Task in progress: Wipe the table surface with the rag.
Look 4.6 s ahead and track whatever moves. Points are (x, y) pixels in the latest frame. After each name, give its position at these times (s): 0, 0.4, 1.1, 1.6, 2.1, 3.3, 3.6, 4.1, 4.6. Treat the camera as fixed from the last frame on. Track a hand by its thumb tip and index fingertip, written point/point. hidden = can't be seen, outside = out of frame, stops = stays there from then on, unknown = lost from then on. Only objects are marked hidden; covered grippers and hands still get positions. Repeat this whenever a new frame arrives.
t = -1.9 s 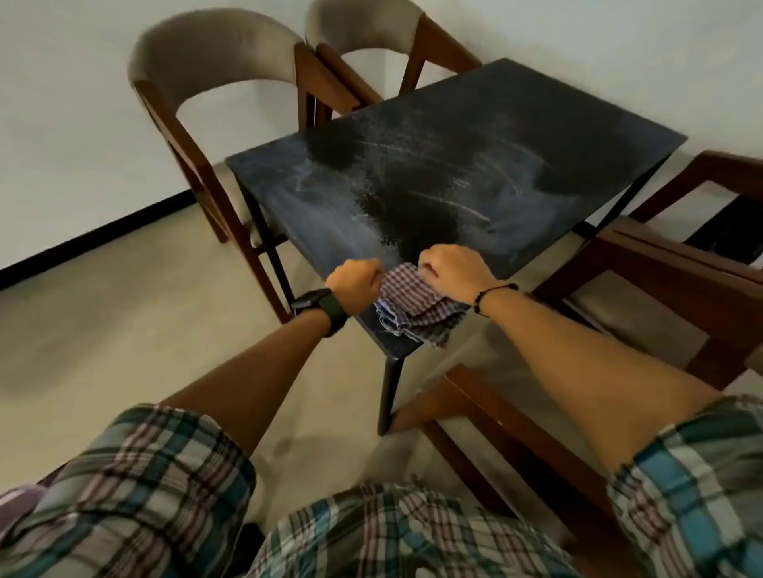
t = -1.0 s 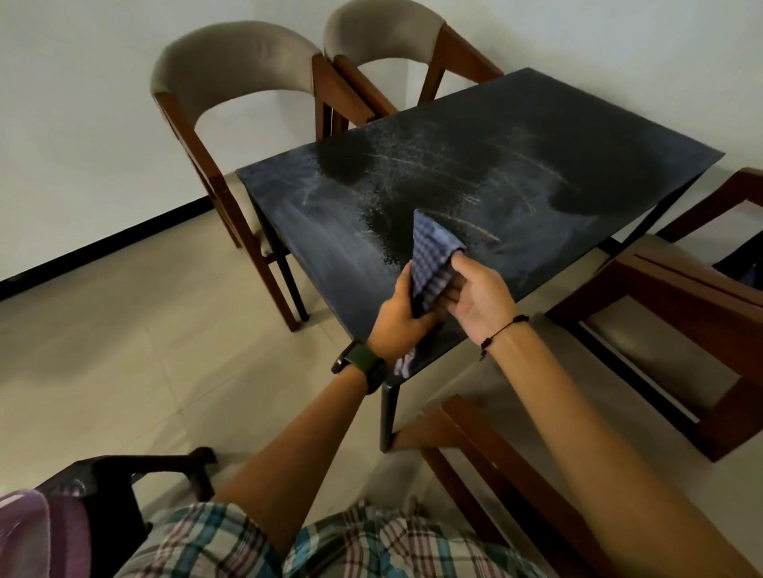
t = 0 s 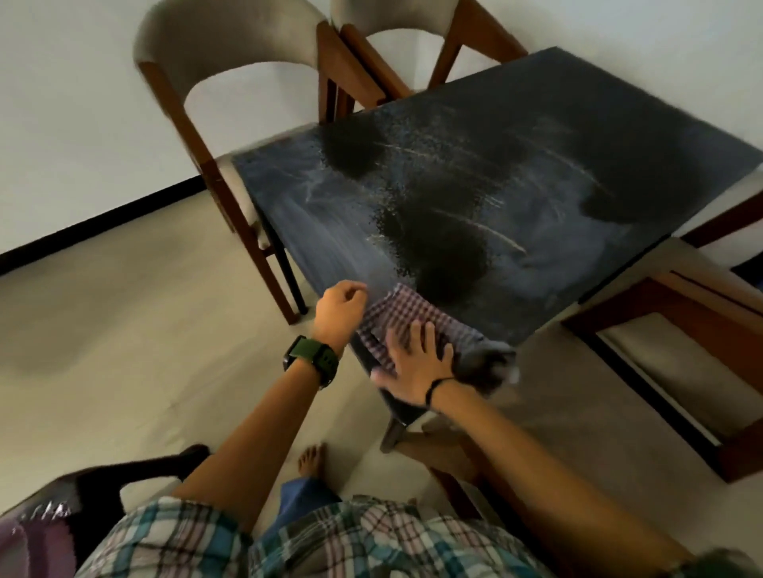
checkered purple and blue rag: (429, 337) (396, 371) (427, 346) (467, 304) (512, 287) (410, 374) (349, 270) (391, 347) (352, 296)
left hand: (362, 289)/(371, 285) (356, 306)/(368, 300) (376, 302)/(387, 283) (386, 297)/(399, 292) (401, 292)/(416, 282) (368, 265)/(382, 252) (345, 267)/(357, 257) (322, 272)/(332, 258) (277, 219)/(288, 209)
right hand: (381, 363)/(396, 318) (383, 388)/(368, 361) (389, 355)/(398, 323) (431, 311)/(444, 285) (502, 296)/(509, 272) (389, 392)/(382, 361) (325, 287)/(322, 256) (356, 355)/(359, 339) (319, 303)/(326, 282)

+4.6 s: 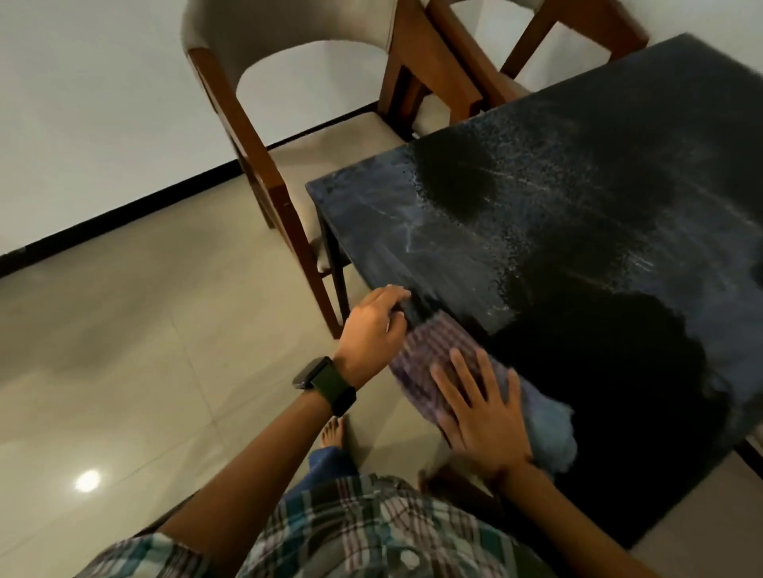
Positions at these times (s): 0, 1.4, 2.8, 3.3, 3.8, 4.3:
checkered purple and blue rag: (479, 396) (357, 220) (462, 369) (560, 229) (537, 332) (525, 229)
left hand: (401, 306)/(412, 289) (352, 235)/(364, 214) (420, 248)/(442, 230) (440, 254)/(463, 236) (494, 253)/(513, 239) (511, 234)/(520, 216)
right hand: (438, 403)/(439, 366) (326, 231)/(330, 197) (424, 384)/(430, 339) (531, 224)/(543, 201) (491, 338)/(497, 302) (496, 227)/(512, 199)

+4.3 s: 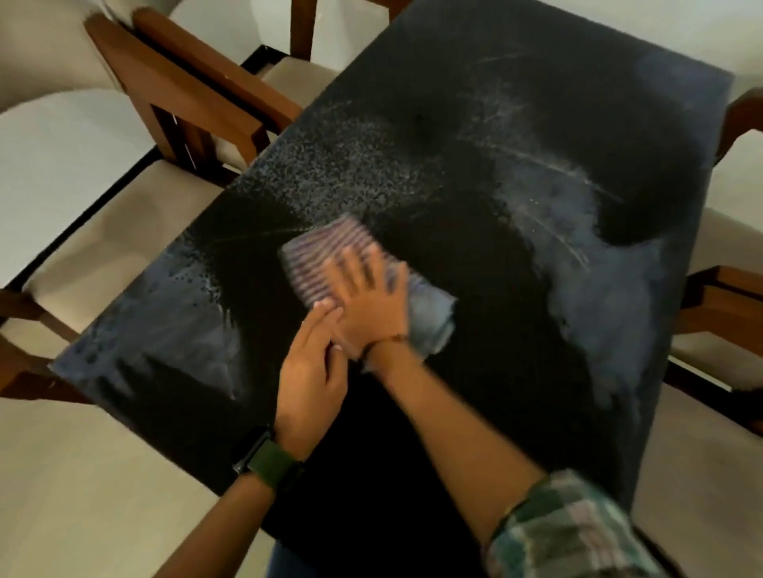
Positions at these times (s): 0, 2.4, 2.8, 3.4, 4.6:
checkered purple and blue rag: (366, 290) (131, 358) (238, 236) (149, 382) (292, 311)
left hand: (337, 343)/(340, 308) (87, 360)/(55, 335) (44, 385)/(48, 344) outside/(34, 322) (204, 260)/(202, 226)
right hand: (331, 304)/(335, 259) (101, 362)/(140, 315) (175, 236)/(194, 212) (133, 429)/(99, 387) (232, 309)/(247, 280)

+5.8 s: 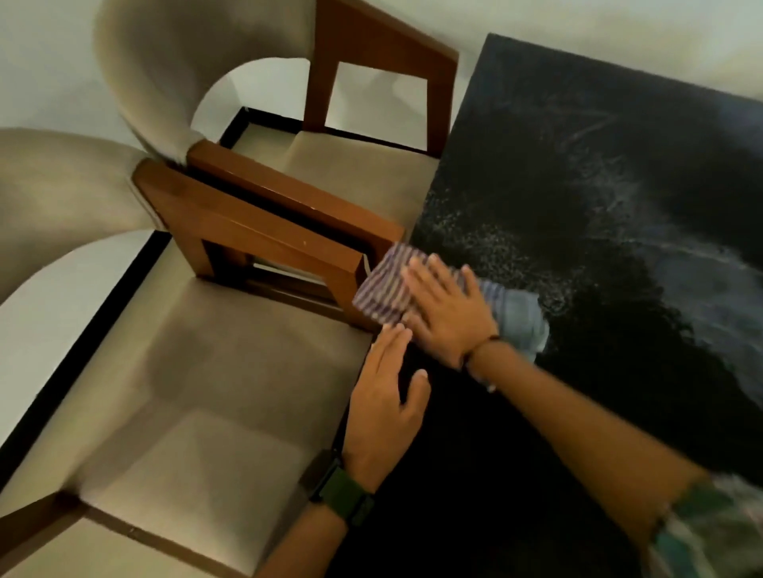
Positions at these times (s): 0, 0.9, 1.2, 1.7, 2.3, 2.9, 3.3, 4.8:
checkered purple and blue rag: (451, 304) (514, 270) (534, 349) (572, 318) (608, 523) (658, 342) outside outside
left hand: (429, 365)/(410, 319) (494, 337)/(475, 311) (511, 345)/(491, 317) (553, 344)/(532, 315) (557, 353)/(547, 325) (597, 377)/(598, 346) (636, 434)/(641, 401) outside
right hand: (408, 307)/(406, 263) (475, 264)/(481, 228) (482, 342)/(489, 299) (531, 305)/(538, 266) (543, 538)/(543, 468) (609, 325)/(630, 291) (639, 545)/(656, 485) outside

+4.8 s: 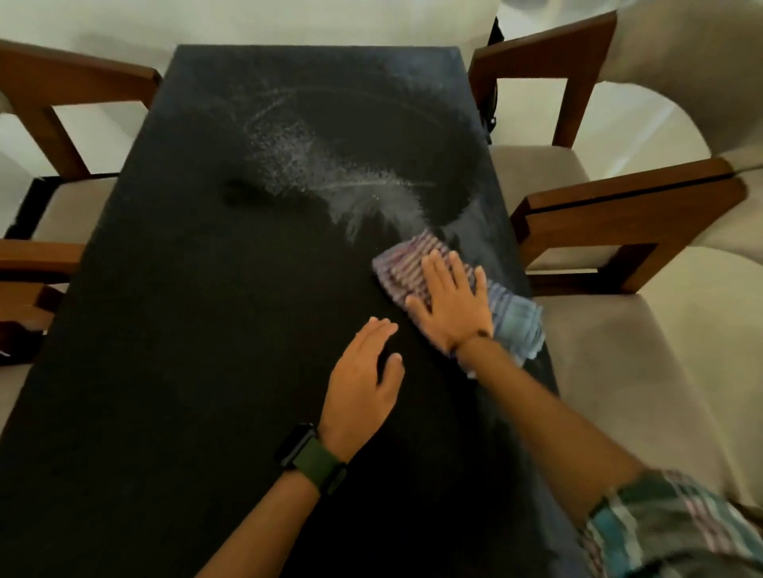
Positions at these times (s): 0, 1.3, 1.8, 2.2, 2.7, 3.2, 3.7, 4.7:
checkered purple and blue rag: (458, 298) (566, 565) (501, 280) (549, 498) (406, 492) (479, 217) (426, 334) (345, 221)
left hand: (399, 348)/(398, 311) (515, 390)/(517, 353) (494, 361)/(486, 330) (500, 388)/(497, 353) (461, 348)/(458, 314) (428, 288)/(423, 260) (383, 270)/(379, 242) (308, 239)/(298, 214)
right hand: (410, 294)/(428, 257) (523, 559)/(545, 504) (480, 280)/(504, 250) (526, 523)/(547, 462) (351, 539)/(344, 486) (454, 212)/(467, 185) (373, 351)/(369, 307) (315, 244)/(304, 211)

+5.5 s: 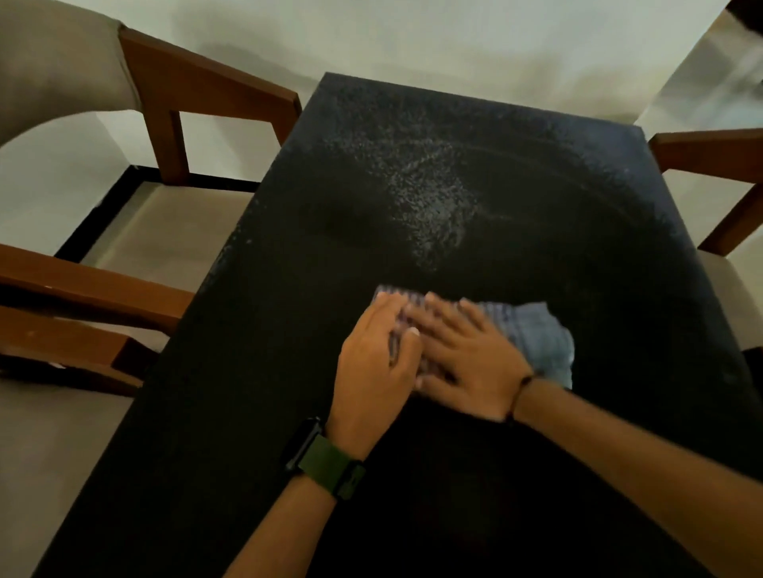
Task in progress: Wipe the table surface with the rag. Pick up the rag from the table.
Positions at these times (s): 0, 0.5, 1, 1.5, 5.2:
checkered purple and blue rag: (471, 340) (327, 350) (310, 218) (252, 305) hidden
left hand: (411, 322)/(406, 285) (279, 307)/(275, 277) (187, 328)/(189, 293) (178, 318)/(184, 289) outside
right hand: (414, 370)/(402, 314) (267, 387)/(265, 326) (262, 216)/(260, 190) (207, 317)/(194, 275) unknown

